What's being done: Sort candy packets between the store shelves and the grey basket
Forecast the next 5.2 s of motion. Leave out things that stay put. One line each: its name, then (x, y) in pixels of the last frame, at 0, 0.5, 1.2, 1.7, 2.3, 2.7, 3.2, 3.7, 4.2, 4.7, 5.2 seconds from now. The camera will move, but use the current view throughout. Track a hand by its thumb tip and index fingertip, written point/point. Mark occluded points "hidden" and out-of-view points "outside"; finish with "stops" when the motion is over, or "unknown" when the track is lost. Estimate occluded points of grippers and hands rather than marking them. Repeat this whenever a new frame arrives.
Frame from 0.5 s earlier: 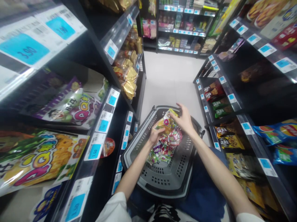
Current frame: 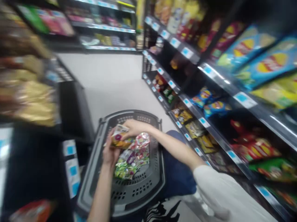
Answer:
yellow QQ candy packet: (121, 136) (144, 112) (130, 129) (123, 124) (112, 135) (112, 133) (32, 141) hidden hidden hidden hidden
left hand: (113, 135)/(118, 131) (132, 137)/(128, 130) (134, 138)/(133, 132) (123, 141)/(118, 132) outside outside outside outside outside outside unknown
right hand: (123, 140)/(125, 136) (154, 119)/(145, 112) (133, 129)/(127, 127) (115, 147)/(119, 132) (98, 155)/(102, 146) (96, 155)/(98, 145) unknown

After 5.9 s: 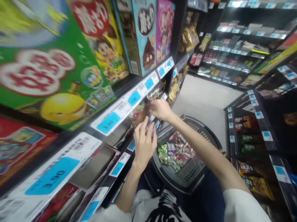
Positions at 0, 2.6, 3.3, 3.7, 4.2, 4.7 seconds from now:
yellow QQ candy packet: (139, 113) (110, 122) stops
left hand: (155, 133)/(155, 124) (190, 149)/(190, 149) (186, 142)/(184, 141) (181, 133)/(180, 133) (180, 130)/(183, 121) (185, 123)/(185, 124)
right hand: (150, 110)/(146, 109) (197, 109)/(199, 107) (189, 128)/(183, 126) (190, 124)/(191, 123) (188, 118)/(187, 121) (186, 124)/(182, 125)

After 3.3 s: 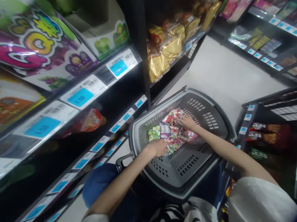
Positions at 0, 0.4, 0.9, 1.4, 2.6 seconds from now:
red QQ candy packet: hidden hidden (177, 128) (175, 126) (163, 119)
left hand: (167, 148)/(166, 144) (164, 134)/(163, 133) (162, 130)/(170, 117) (169, 124)/(171, 125) (153, 110)/(150, 117)
right hand: (182, 124)/(175, 119) (185, 119)/(186, 118) (179, 116)/(178, 118) (174, 122)/(170, 122) (174, 128)/(177, 133)

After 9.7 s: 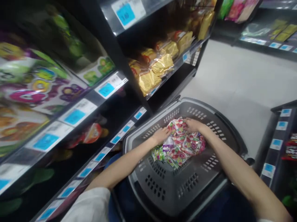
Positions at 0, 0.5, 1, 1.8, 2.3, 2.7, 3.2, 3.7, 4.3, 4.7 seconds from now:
red QQ candy packet: (178, 126) (177, 125) (178, 125) (188, 110) (181, 112) (173, 115) (172, 121) (179, 120) stops
left hand: (167, 139)/(172, 132) (177, 144)/(180, 140) (175, 138)/(176, 135) (177, 114)/(180, 106) (178, 111)/(175, 109) (168, 103)/(167, 104) (175, 112)/(174, 111) (177, 114)/(176, 106) (177, 111)/(177, 110) (175, 109)/(175, 109)
right hand: (185, 128)/(182, 121) (189, 129)/(184, 118) (189, 133)/(189, 131) (194, 103)/(194, 103) (191, 107)/(190, 104) (181, 122)/(180, 120) (181, 126)/(176, 120) (181, 114)/(181, 118) (181, 115)/(180, 112) (184, 111)/(182, 114)

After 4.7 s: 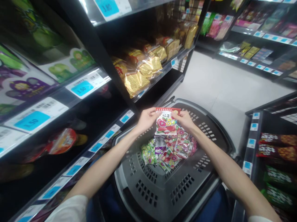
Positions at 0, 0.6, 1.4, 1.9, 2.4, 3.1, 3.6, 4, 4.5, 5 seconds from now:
red QQ candy packet: (167, 121) (166, 122) (162, 113) (160, 111) (158, 111) (160, 112) (162, 115) (161, 116) (162, 117) (167, 109)
left hand: (163, 112)/(163, 112) (160, 110)/(161, 112) (152, 103)/(152, 105) (152, 102)/(153, 104) (154, 104)/(155, 105) (155, 105)/(159, 105) (164, 116)/(166, 112) (164, 116)/(165, 112) (164, 117)/(165, 113) (165, 118)/(166, 110)
right hand: (171, 114)/(170, 117) (176, 107)/(173, 118) (177, 108)/(166, 118) (167, 124)/(166, 124) (166, 124)/(164, 124) (165, 129)/(163, 125) (165, 131)/(163, 127) (165, 133)/(162, 129) (165, 133)/(161, 128) (167, 125)/(166, 123)

